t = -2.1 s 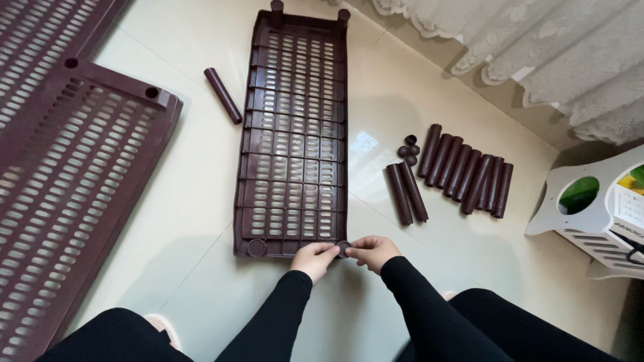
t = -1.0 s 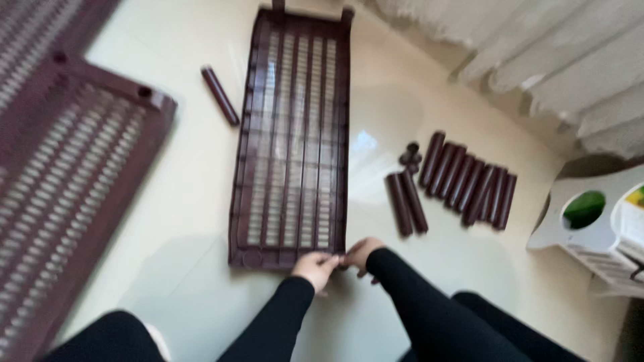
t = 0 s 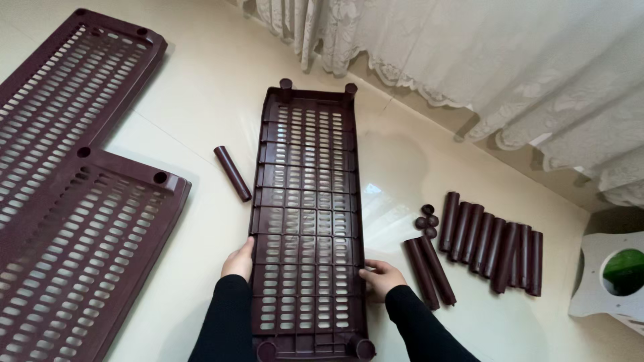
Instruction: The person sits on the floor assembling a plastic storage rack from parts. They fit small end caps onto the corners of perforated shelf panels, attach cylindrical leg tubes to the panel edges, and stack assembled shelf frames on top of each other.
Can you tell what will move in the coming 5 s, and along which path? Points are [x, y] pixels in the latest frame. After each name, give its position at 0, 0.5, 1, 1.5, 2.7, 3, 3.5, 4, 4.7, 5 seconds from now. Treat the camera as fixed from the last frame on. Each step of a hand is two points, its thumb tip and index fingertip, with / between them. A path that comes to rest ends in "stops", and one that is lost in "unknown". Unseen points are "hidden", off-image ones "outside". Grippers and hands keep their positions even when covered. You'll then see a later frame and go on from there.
maroon perforated shelf panel: [308, 219] [313, 189] [402, 83] [503, 161] [385, 359] outside outside [305, 331] [304, 301] [287, 295]
small maroon end cap: [364, 349] [351, 334] hidden hidden hidden hidden hidden hidden hidden hidden
left hand: [253, 231]/[251, 245] [252, 200]/[253, 228] [274, 187]/[236, 191] [326, 266]/[277, 220] [174, 259]/[99, 269] [179, 314]/[134, 326] outside [164, 337]/[123, 334] [171, 325]/[150, 327] [147, 330]/[117, 335]
right hand: [357, 268]/[360, 257] [350, 272]/[349, 244] [424, 51]/[395, 56] [432, 95]/[419, 92] [412, 316]/[392, 289] [398, 307]/[383, 304] [307, 338]/[302, 343] [338, 323]/[332, 331] [333, 320]/[320, 330] [316, 320]/[314, 328]

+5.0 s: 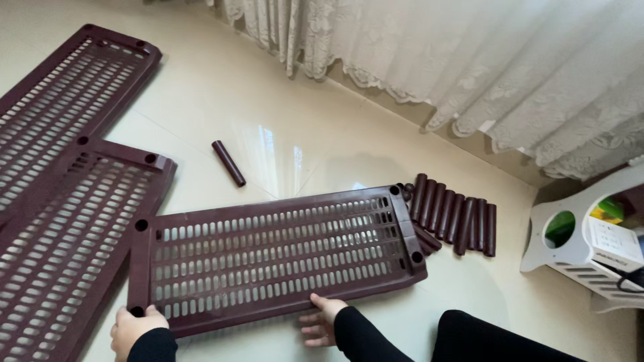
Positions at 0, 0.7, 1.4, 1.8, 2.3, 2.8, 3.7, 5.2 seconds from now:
maroon leg tube: [424, 246] [424, 246] [424, 246] [420, 247] [426, 260] [431, 166] [492, 107] [508, 139]
left hand: [154, 305]/[125, 311] [298, 284]/[271, 251] [291, 295]/[266, 252] [289, 296]/[264, 252] [294, 289]/[266, 248] [393, 168]/[385, 162] [446, 120]/[441, 82] [467, 153]/[448, 125]
right hand: [306, 288]/[306, 299] [347, 272]/[366, 244] [427, 251]/[436, 246] [419, 257]/[423, 248] [434, 274]/[438, 271] [407, 191]/[398, 196] [536, 85]/[498, 65] [549, 120]/[533, 141]

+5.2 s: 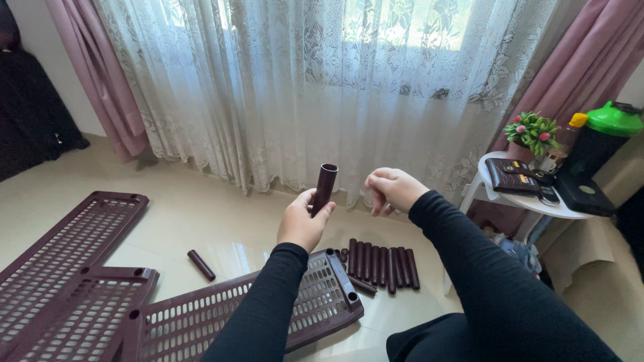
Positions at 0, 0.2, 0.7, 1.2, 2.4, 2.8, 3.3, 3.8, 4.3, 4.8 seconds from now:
maroon leg tube: [324, 190] [325, 192] [342, 209] [353, 247] [356, 282] [350, 282] [356, 287] [353, 282] stops
left hand: [332, 205]/[322, 193] [333, 207]/[322, 195] [345, 222]/[341, 204] [342, 271]/[339, 248] [354, 343]/[353, 311] [353, 326]/[354, 311] [355, 324]/[357, 312] [353, 331]/[356, 314] [349, 329]/[353, 313] [344, 345]/[346, 314]
right hand: [372, 177]/[371, 190] [369, 179]/[373, 195] [353, 199]/[352, 185] [367, 256]/[365, 239] [371, 299]/[373, 283] [376, 297]/[371, 281] [377, 304]/[387, 293] [377, 307]/[367, 280] [371, 303]/[377, 287] [365, 308]/[367, 291]

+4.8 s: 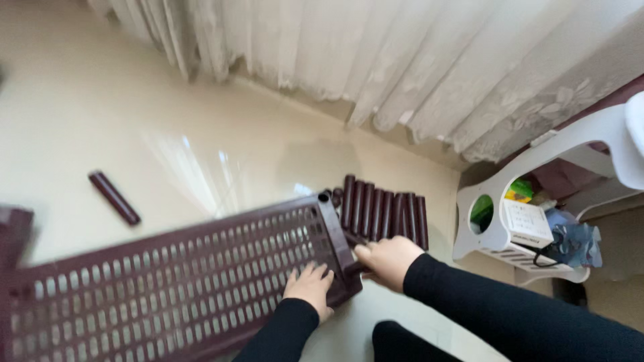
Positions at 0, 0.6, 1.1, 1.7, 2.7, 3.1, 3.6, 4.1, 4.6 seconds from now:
maroon leg tube: [397, 215] [397, 215] [397, 215] [392, 219] [448, 151] [422, 162] [433, 191] [473, 205] [427, 115]
left hand: [327, 307]/[330, 269] [359, 192]/[361, 192] [377, 212]/[378, 202] [385, 214]/[377, 213] [419, 66]/[416, 61] [409, 68]/[400, 55] [400, 114]/[395, 104] [430, 136]/[419, 106] [402, 128]/[387, 86]
right hand: [364, 280]/[367, 257] [433, 188]/[424, 190] [380, 272]/[376, 272] [365, 278]/[368, 279] [403, 172]/[386, 156] [384, 170]/[375, 148] [412, 194]/[376, 167] [453, 177]/[400, 175] [393, 105]/[406, 55]

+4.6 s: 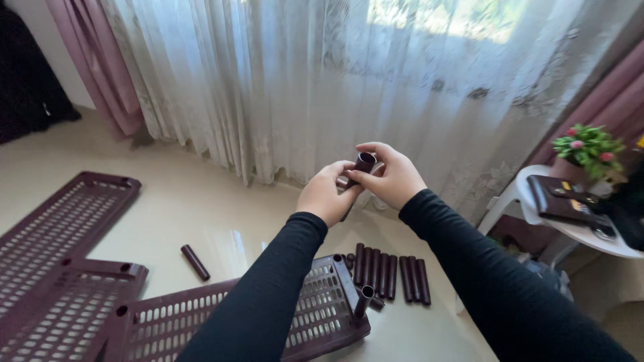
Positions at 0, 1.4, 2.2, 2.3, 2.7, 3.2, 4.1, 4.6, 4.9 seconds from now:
maroon leg tube: [358, 173] [336, 216] [324, 218] [320, 221] [321, 230] [321, 233] [321, 234] [324, 214] [324, 214]
left hand: [362, 187]/[353, 167] [351, 247]/[351, 235] [336, 283]/[324, 254] [336, 289]/[323, 258] [342, 288]/[330, 259] [343, 288]/[332, 258] [342, 288]/[331, 258] [332, 282]/[317, 256] [159, 347]/[124, 359]
right hand: [355, 175]/[361, 151] [346, 243]/[351, 231] [350, 252]/[340, 226] [356, 249]/[336, 231] [365, 250]/[353, 238] [366, 246]/[358, 242] [361, 252]/[365, 243] [372, 230]/[373, 218] [401, 336]/[397, 327]

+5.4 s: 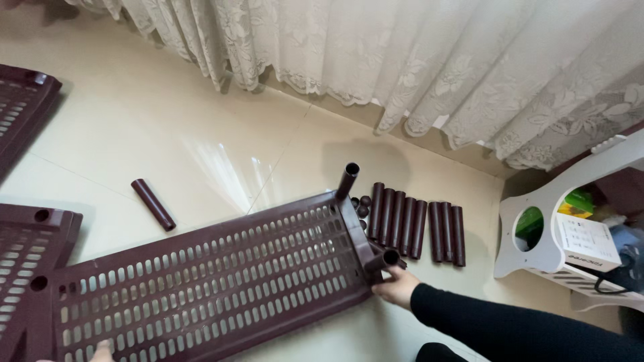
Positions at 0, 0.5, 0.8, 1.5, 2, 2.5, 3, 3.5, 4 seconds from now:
maroon perforated shelf panel: [206, 287] [206, 269] [238, 265] stops
maroon leg tube: [386, 254] [386, 254] [386, 254] [387, 252] [393, 265] [434, 184] [396, 103] [61, 189] [59, 322]
right hand: [374, 289]/[374, 269] [391, 267]/[386, 246] [459, 237]/[451, 224] [387, 276]/[386, 260] [400, 301]/[407, 295] [406, 208]/[404, 193] [375, 162]/[369, 124] [128, 195]/[115, 105] [132, 284]/[128, 257]

